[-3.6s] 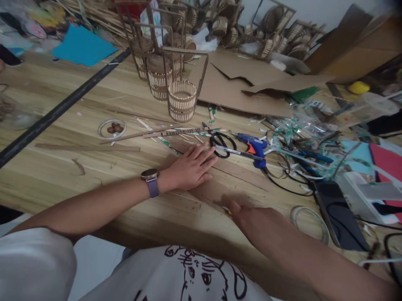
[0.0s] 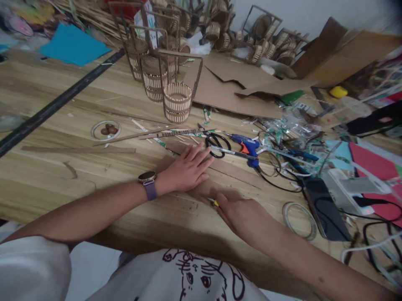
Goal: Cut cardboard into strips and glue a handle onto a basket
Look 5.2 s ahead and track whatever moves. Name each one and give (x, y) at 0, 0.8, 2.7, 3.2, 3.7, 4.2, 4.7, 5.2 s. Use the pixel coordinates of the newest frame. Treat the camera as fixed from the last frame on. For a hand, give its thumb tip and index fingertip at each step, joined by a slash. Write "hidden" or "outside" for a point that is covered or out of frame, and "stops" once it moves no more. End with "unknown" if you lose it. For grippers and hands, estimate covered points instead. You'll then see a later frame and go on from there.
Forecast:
wide cardboard strip with printing on one side: (202, 191) (202, 190) (203, 190) (203, 190) (204, 193) (201, 171) (202, 190) (198, 189)
yellow and black utility knife: (216, 204) (210, 200) hidden (263, 235) (272, 230) (270, 212) (236, 193) (217, 187)
left hand: (208, 176)/(213, 158) (207, 176)/(213, 159) (206, 176)/(211, 158) (206, 175)/(211, 158) (201, 201)/(205, 183) (198, 175)/(196, 171) (191, 175)/(190, 179) (204, 165)/(205, 148)

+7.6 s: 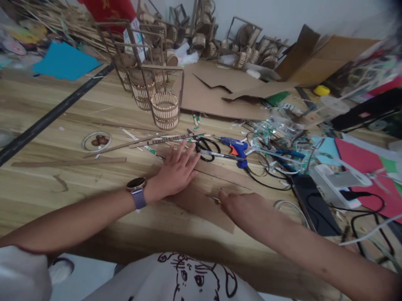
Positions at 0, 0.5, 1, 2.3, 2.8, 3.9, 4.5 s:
wide cardboard strip with printing on one side: (192, 197) (190, 198) (188, 199) (188, 199) (188, 199) (182, 194) (182, 194)
yellow and black utility knife: (219, 201) (214, 200) (223, 206) (245, 220) (246, 220) (193, 188) (194, 189)
right hand: (233, 203)/(222, 202) (227, 202)/(218, 200) (238, 208)/(227, 206) (253, 220)/(248, 221) (252, 221)/(244, 216) (195, 189)/(198, 190) (204, 192)/(201, 191)

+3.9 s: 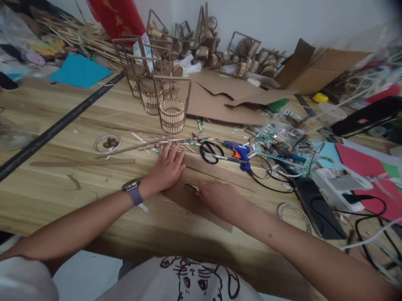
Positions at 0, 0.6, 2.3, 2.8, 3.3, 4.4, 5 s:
wide cardboard strip with printing on one side: (187, 196) (187, 196) (189, 198) (196, 201) (183, 193) (179, 195) (180, 195)
yellow and black utility knife: (198, 190) (198, 190) hidden (245, 214) (189, 186) (183, 185) (197, 190)
left hand: (183, 165)/(185, 150) (183, 165)/(185, 150) (181, 164)/(184, 151) (186, 166)/(188, 153) (170, 163)/(172, 150) (174, 164)/(176, 153) (167, 166)/(179, 154)
right hand: (200, 191)/(202, 192) (209, 193)/(206, 193) unknown

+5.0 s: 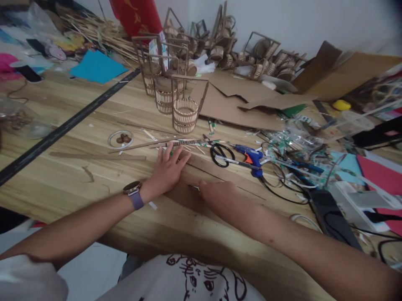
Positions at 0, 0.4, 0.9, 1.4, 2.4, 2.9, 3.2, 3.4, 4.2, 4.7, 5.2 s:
wide cardboard strip with printing on one side: (187, 196) (191, 197) (197, 199) (202, 204) (208, 204) (203, 214) (201, 215) (203, 212) (206, 213) stops
yellow and black utility knife: (206, 192) (215, 197) (218, 199) (233, 197) (262, 192) (281, 207) (281, 207) (281, 207) (289, 213) (300, 243) (292, 244)
left hand: (176, 166)/(189, 154) (175, 166)/(189, 154) (184, 171)/(193, 160) (199, 203)/(201, 182) (195, 201)/(195, 190) (195, 220)/(192, 220) (192, 220)/(188, 221) (192, 212)/(193, 212) (193, 220)/(204, 215) stops

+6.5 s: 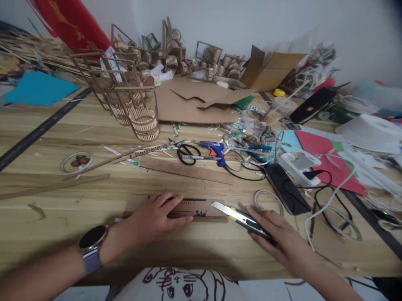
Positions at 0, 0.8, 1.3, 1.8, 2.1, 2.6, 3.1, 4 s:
wide cardboard strip with printing on one side: (178, 207) (178, 203) (177, 202) (174, 204) (180, 208) (180, 206) (188, 200) (182, 199)
yellow and black utility knife: (245, 221) (245, 216) (247, 220) (244, 221) (245, 211) (243, 214) (245, 201) (236, 205)
left hand: (163, 215)/(191, 217) (162, 207)/(189, 211) (161, 209)/(189, 209) (165, 210)/(190, 207) (178, 219)/(196, 209) (184, 221)/(200, 208) (187, 213)/(198, 209) (193, 207)/(203, 195)
right hand: (254, 230)/(243, 207) (256, 226)/(242, 207) (259, 230)/(245, 211) (252, 232)/(241, 211) (250, 219)/(239, 201) (250, 225)/(239, 205) (250, 212)/(242, 192) (242, 211)/(234, 195)

